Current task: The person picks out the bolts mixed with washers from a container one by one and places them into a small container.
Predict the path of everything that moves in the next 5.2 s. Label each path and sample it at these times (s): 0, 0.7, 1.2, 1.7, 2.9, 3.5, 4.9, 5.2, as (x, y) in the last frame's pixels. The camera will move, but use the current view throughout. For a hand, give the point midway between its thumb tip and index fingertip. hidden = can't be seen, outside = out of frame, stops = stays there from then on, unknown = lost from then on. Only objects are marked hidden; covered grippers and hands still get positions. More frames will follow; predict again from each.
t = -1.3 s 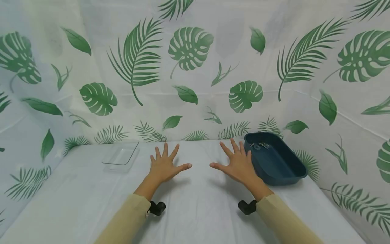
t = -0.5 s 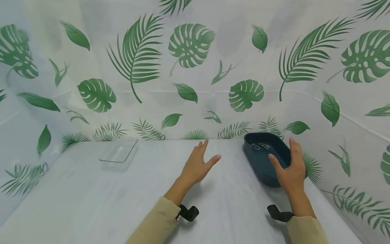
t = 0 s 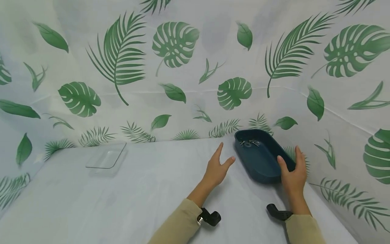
dark blue plastic tray: (264, 157) (260, 156) (259, 156) (258, 157) (235, 157) (212, 159) (184, 159) (186, 160)
left hand: (234, 148) (253, 153) (250, 156) (247, 156) (223, 157) (199, 160) (172, 163) (173, 162)
right hand: (293, 151) (297, 155) (292, 157) (290, 158) (264, 156) (239, 158) (210, 154) (211, 154)

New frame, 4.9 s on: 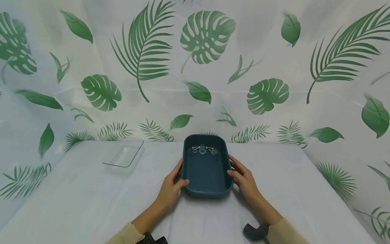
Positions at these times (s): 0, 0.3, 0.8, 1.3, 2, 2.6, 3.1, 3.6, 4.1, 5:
left hand: (192, 168) (192, 168) (191, 164) (192, 157) (192, 158) (194, 153) (213, 146) (217, 145) (217, 143) (217, 149)

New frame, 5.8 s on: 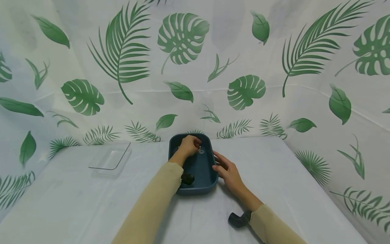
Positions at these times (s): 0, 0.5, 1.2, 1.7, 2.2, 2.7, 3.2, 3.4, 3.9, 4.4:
small silver bolt: hidden hidden hidden (202, 150) (203, 146) (200, 141) (175, 140) (165, 137) (143, 134) (120, 140)
left hand: (206, 146) (208, 148) (209, 151) (210, 148) (210, 146) (208, 141) (183, 139) (173, 137) (150, 133) (128, 138)

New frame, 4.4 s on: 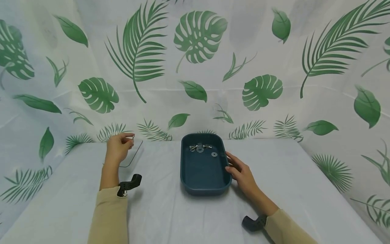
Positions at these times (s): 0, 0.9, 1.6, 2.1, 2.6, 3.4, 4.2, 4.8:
small silver bolt: (133, 138) (140, 148) (144, 150) (144, 151) hidden hidden hidden hidden
left hand: (140, 137) (147, 147) (153, 150) (153, 151) (153, 152) (153, 152) (153, 152) (154, 145)

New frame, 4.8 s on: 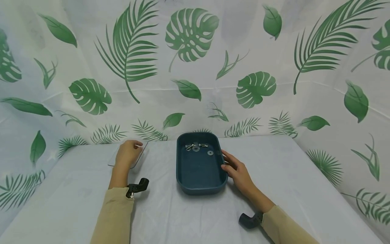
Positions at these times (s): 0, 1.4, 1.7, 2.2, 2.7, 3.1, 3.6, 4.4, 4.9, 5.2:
left hand: (149, 146) (166, 137) (171, 138) (177, 140) (180, 141) (183, 141) (187, 142) (190, 145) (193, 146) (195, 143)

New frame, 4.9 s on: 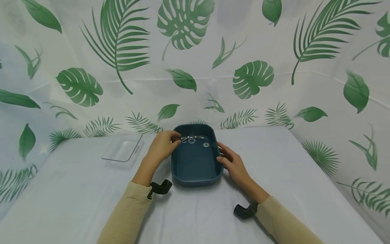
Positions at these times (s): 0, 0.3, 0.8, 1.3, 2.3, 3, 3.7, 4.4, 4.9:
small silver bolt: hidden hidden hidden hidden hidden hidden (200, 137) (188, 126) (167, 126)
left hand: (188, 139) (191, 136) (202, 131) (209, 134) (206, 139) (204, 137) (206, 136) (196, 127) (175, 126)

